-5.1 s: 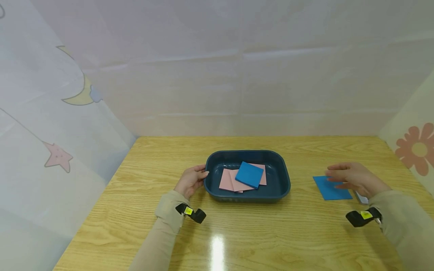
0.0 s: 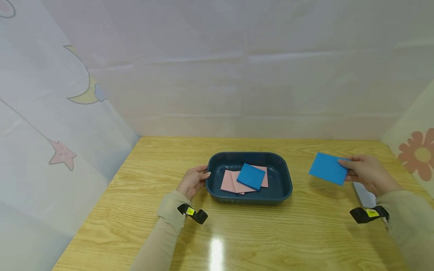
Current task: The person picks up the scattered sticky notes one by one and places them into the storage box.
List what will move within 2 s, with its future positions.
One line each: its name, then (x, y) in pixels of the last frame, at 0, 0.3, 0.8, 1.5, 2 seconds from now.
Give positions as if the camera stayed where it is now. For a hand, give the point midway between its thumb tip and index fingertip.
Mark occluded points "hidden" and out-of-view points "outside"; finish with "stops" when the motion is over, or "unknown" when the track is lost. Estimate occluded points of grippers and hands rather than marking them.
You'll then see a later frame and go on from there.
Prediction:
blue sticky note pad: (330, 169) (326, 166) (316, 162) (305, 160) hidden
right hand: (347, 161) (344, 157) (334, 153) (321, 151) unknown

